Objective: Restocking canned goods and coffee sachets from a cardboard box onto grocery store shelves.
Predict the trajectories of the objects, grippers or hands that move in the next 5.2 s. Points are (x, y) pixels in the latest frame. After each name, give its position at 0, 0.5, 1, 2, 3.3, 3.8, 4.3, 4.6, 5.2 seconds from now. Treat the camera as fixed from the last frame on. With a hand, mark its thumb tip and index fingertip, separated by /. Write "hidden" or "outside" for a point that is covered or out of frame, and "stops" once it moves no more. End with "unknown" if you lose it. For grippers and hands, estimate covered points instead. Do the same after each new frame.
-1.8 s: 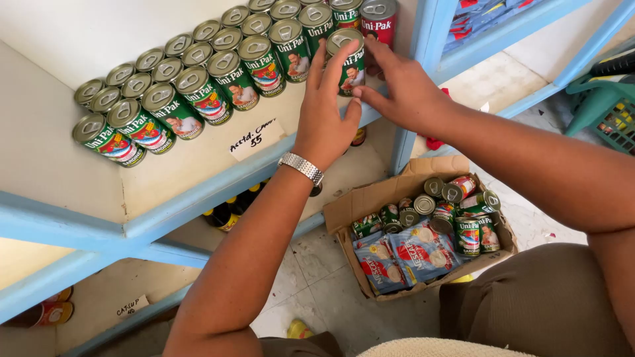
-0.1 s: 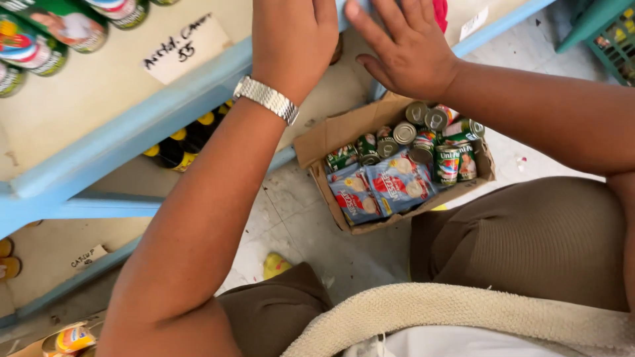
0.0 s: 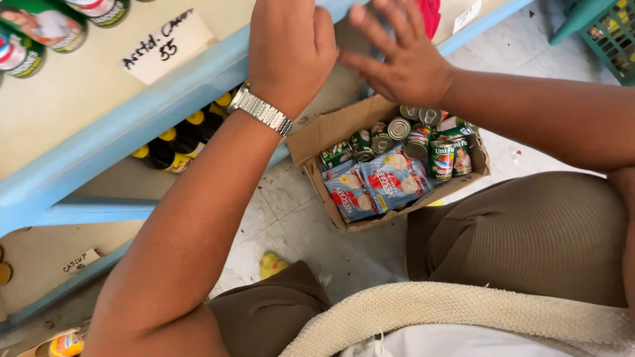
red Uni-Pak sardine can: (434, 115) (424, 113) (417, 112) (386, 150) outside outside outside outside outside
left hand: (317, 10)/(318, 1) (369, 142)/(388, 128) (391, 156)/(400, 127) (376, 168)/(375, 165) (367, 12)/outside outside outside outside outside
right hand: (368, 76)/(347, 49) (448, 131)/(419, 100) (423, 133)/(412, 100) (398, 160)/(393, 147) (382, 50)/outside (313, 6)/outside (316, 11)/outside (326, 6)/outside (329, 4)/outside

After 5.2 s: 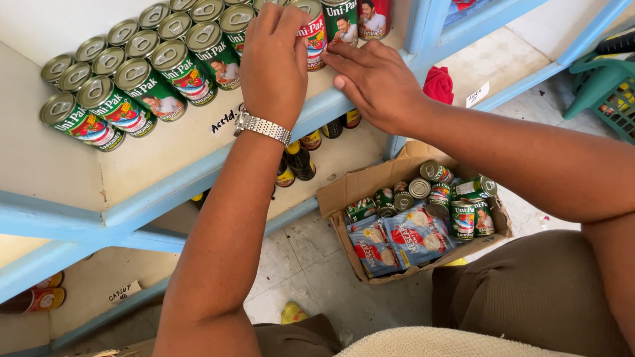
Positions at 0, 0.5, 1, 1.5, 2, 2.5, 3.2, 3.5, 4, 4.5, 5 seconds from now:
red Uni-Pak sardine can: (311, 35) (312, 38) hidden hidden hidden hidden (305, 20) stops
green Uni-Pak sardine can: (474, 187) (474, 187) (474, 187) (459, 179) (443, 178) (428, 178) (409, 177) (400, 168) (328, 52) (263, 57) (257, 68)
left hand: (303, 40)/(304, 20) (303, 47)/(304, 18) (370, 183)/(386, 174) (381, 209)/(395, 201) (407, 208)/(419, 187) (411, 212)/(418, 184) (405, 192)/(390, 177) (388, 187)/(374, 163) (333, 76)/(318, 39) (292, 75)/(275, 54) (285, 76)/(273, 56)
right hand: (340, 81)/(326, 53) (331, 103)/(323, 60) (381, 150)/(362, 131) (481, 188)/(437, 168) (442, 192)/(422, 165) (430, 198)/(424, 173) (420, 195)/(409, 176) (412, 183)/(397, 166) (351, 98)/(336, 50) (302, 96)/(302, 50) (310, 90)/(307, 43)

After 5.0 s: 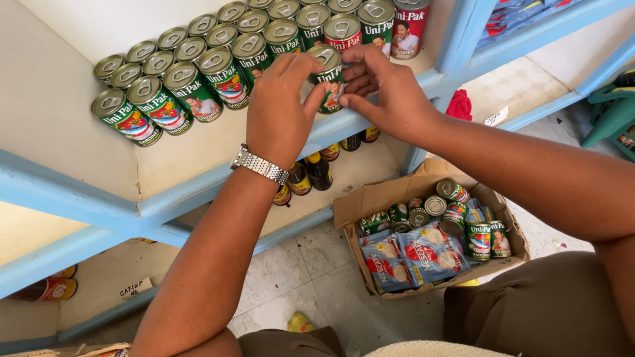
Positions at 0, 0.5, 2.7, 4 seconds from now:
left hand: (326, 87)/(317, 68) (316, 77)/(307, 59) unknown
right hand: (345, 101)/(346, 58) (347, 98)/(334, 77) (361, 149)/(349, 120) (479, 241)/(472, 225)

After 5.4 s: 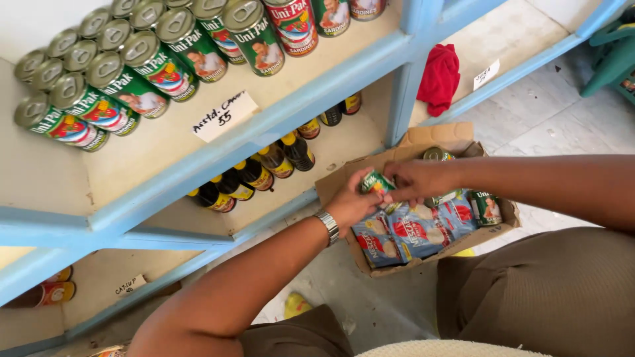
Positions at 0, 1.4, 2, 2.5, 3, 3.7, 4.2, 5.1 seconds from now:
green Uni-Pak sardine can: (379, 187) (212, 69) (199, 66) (204, 64) (216, 57) stops
left hand: (383, 196)/(374, 171) (213, 63)/(213, 38) (188, 62)/(189, 34) (191, 66)/(199, 49) (175, 61)/(199, 48) (170, 57)/(187, 36) (161, 55)/(185, 42) (370, 165)/(381, 174)
right hand: (387, 203)/(395, 195) (255, 80)/(218, 31) (252, 72)/(204, 44) (256, 72)/(212, 40) (263, 66)/(228, 19) (267, 59)/(244, 19) (278, 125)/(253, 92) (432, 152)/(445, 154)

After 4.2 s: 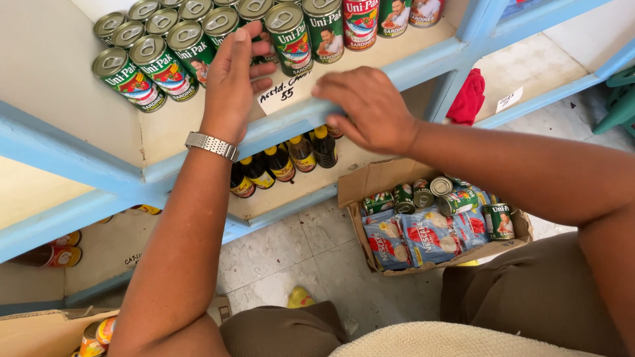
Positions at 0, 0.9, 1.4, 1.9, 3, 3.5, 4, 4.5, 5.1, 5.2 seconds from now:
green Uni-Pak sardine can: (457, 201) (457, 201) (449, 184) (444, 199) (417, 184) (389, 125) (323, 28) (241, 46) (251, 61) (252, 62)
left hand: (240, 35)/(258, 28) (404, 165)/(410, 176) (406, 191)/(408, 204) (409, 232)/(412, 210) (410, 229)/(401, 182) (388, 165)/(392, 116) (336, 74)/(349, 52) (264, 63)/(259, 38) (261, 70)/(254, 46) (259, 69)/(253, 46)
right hand: (333, 113)/(320, 79) (452, 165)/(464, 169) (437, 197)/(441, 187) (433, 209)/(420, 197) (415, 215)/(411, 192) (392, 158)/(390, 132) (342, 68)/(353, 12) (286, 66)/(277, 28) (291, 71)/(281, 46) (292, 71)/(280, 47)

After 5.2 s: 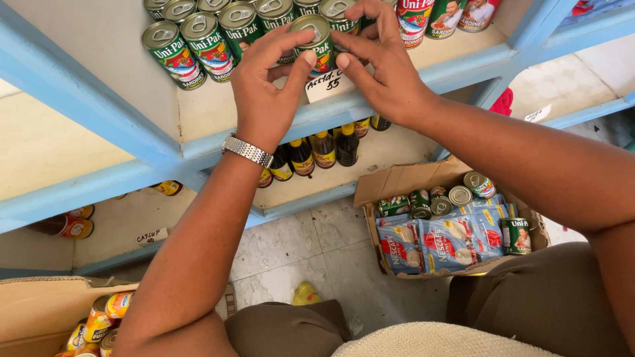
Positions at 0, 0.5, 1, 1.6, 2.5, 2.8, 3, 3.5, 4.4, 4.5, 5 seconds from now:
green Uni-Pak sardine can: (314, 47) (305, 46) (304, 42) (303, 40) hidden hidden hidden hidden hidden hidden hidden
green Uni-Pak sardine can: (516, 237) (516, 237) (516, 237) (516, 237) (516, 237) (502, 212) (500, 212) (474, 212) (442, 213) (439, 206) (420, 176)
left hand: (309, 56)/(307, 32) (302, 61)/(302, 30) (300, 56)/(277, 10) (285, 49)/(260, 9) (413, 208)/(435, 201) (418, 218)/(446, 209) (419, 222)/(443, 209) (414, 226)/(435, 210) (412, 228)/(413, 212) (412, 218)/(409, 203) (402, 182)/(397, 171)
right hand: (341, 62)/(331, 35) (337, 68)/(327, 43) (331, 73)/(324, 38) (351, 60)/(347, 33) (486, 211)/(479, 201) (506, 217)/(486, 197) (503, 220)/(480, 195) (461, 228)/(444, 206) (438, 227)/(427, 213) (433, 219)/(422, 204) (417, 188)/(406, 183)

